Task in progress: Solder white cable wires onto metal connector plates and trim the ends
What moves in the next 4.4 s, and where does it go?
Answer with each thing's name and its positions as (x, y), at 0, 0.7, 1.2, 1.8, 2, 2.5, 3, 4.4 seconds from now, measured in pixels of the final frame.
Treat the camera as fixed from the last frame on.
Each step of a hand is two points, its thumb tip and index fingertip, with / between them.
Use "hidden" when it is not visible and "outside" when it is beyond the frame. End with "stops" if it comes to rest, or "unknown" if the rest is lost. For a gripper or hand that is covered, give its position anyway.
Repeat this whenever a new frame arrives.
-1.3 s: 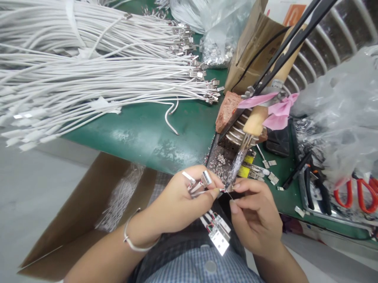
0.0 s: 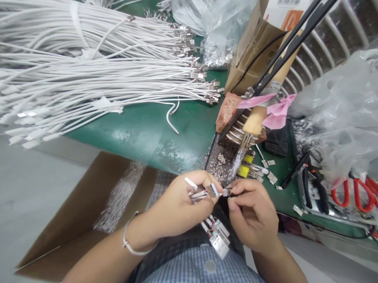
bunch of white cables with metal connectors: (207, 214) (204, 212) (207, 212) (208, 213) (208, 214) (207, 222) (213, 230) (206, 238)
small metal connector plate: (227, 192) (227, 193) (230, 187) (230, 188) (230, 188) (230, 199) (253, 187) (253, 187)
left hand: (214, 200)/(214, 202) (214, 197)/(213, 202) (209, 195)/(216, 199) (211, 197)/(216, 201) (212, 197)/(218, 201) (212, 205)/(216, 210) (222, 216)/(199, 223) (210, 225)/(221, 231)
right hand: (233, 204)/(233, 206) (234, 204)/(235, 207) (232, 199)/(233, 200) (231, 199)/(232, 199) (230, 197)/(231, 198) (233, 211)/(233, 214) (251, 230)/(250, 225) (233, 216)/(235, 218)

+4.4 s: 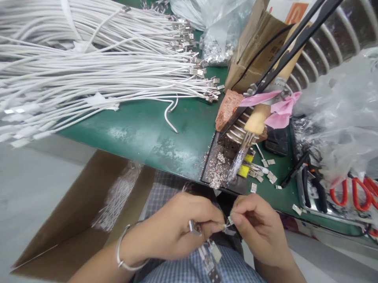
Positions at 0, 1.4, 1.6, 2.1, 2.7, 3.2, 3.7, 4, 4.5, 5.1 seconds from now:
bunch of white cables with metal connectors: (206, 240) (205, 216) (205, 214) (205, 212) (205, 213) (205, 215) (206, 215) (207, 214) (207, 209) (206, 206)
thin solder wire: hidden (234, 202) (231, 200) (230, 194) hidden hidden hidden hidden hidden hidden
left hand: (209, 227)/(220, 233) (212, 199)/(216, 203) (211, 196)/(216, 201) (213, 193)/(218, 198) (213, 194)/(218, 198) (211, 196)/(217, 201) (214, 199)/(217, 206) (214, 198)/(216, 204) (212, 190)/(213, 197) (213, 186)/(213, 193)
right hand: (232, 217)/(235, 219) (239, 210)/(240, 209) (238, 209)/(238, 208) (236, 200)/(237, 200) (234, 202)/(234, 201) (234, 203)/(234, 205) (235, 200)/(238, 206) (234, 198)/(238, 204) (233, 197)/(236, 200) (233, 193)/(233, 197)

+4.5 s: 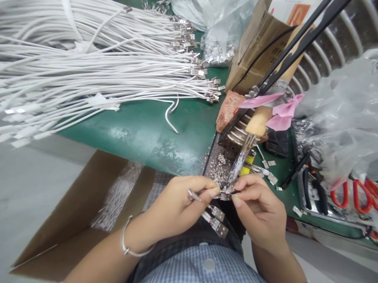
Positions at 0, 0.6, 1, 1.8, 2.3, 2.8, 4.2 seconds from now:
bunch of white cables with metal connectors: (208, 211) (207, 208) (208, 210) (205, 217) (207, 219) (206, 219) (198, 229)
red-handled scissors: (351, 190) (351, 190) (351, 190) (351, 190) (351, 190) (351, 190) (360, 192)
left hand: (213, 192)/(214, 199) (214, 188)/(214, 195) (213, 189)/(214, 197) (213, 200)/(217, 205) (215, 202)/(218, 207) (213, 201)/(214, 208) (210, 215)/(207, 223)
right hand: (234, 199)/(237, 202) (234, 195)/(235, 199) (235, 196)/(236, 198) (232, 201)/(235, 205) (232, 201)/(237, 208) (231, 204)/(234, 208) (340, 189)/(360, 194)

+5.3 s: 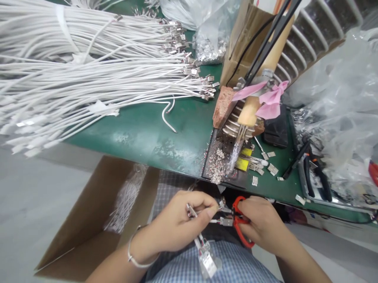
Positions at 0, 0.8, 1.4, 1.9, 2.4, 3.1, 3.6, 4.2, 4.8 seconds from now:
bunch of white cables with metal connectors: (202, 232) (209, 234) (206, 234) (210, 236) (214, 227) (213, 221) (210, 208) stops
red-handled scissors: (236, 216) (229, 219) (292, 196) (362, 170) stops
left hand: (216, 210)/(215, 219) (218, 211)/(227, 219) (217, 211)/(220, 219) (224, 218)/(224, 225) (219, 211)/(221, 217) (218, 199)/(218, 210) (213, 192)/(217, 198) stops
right hand: (242, 214)/(249, 222) (214, 217)/(222, 225) unknown

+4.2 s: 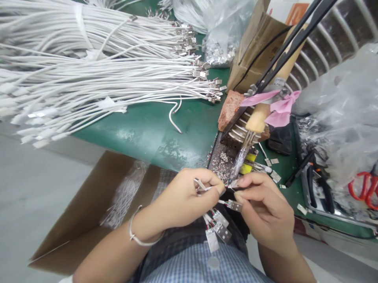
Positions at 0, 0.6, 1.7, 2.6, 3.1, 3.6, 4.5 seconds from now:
bunch of white cables with metal connectors: (211, 210) (212, 210) (217, 240) (220, 247) (220, 250) (222, 249) (217, 239)
thin solder wire: (232, 190) (229, 192) (232, 222) hidden hidden hidden hidden
left hand: (216, 192)/(219, 199) (214, 192)/(218, 201) (223, 225)/(220, 230) (224, 236)/(218, 223) (222, 238)/(231, 211) (224, 237)/(234, 202) (222, 215)/(221, 224)
right hand: (239, 198)/(239, 198) (237, 200)/(237, 200) (237, 233)/(237, 230) (227, 229)/(220, 221) (224, 230)/(224, 228) (222, 223)/(222, 221) (237, 217)/(233, 208)

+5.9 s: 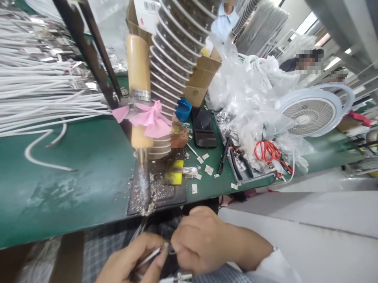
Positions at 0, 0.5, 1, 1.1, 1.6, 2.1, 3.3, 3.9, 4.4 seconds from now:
bunch of white cables with metal connectors: (158, 261) (151, 280) outside outside outside outside outside outside outside
red-handled scissors: (266, 148) (266, 147) (274, 156) (267, 175) (193, 248) (188, 251) (197, 261) (192, 258) (189, 257)
right hand: (180, 252)/(180, 248) (263, 155)/(265, 156) (265, 161)/(273, 159) (252, 184)/(252, 174) (200, 254)/(190, 246) (189, 257)/(185, 246) (193, 280)/(193, 270) (195, 272)/(185, 258) (189, 264)/(183, 255)

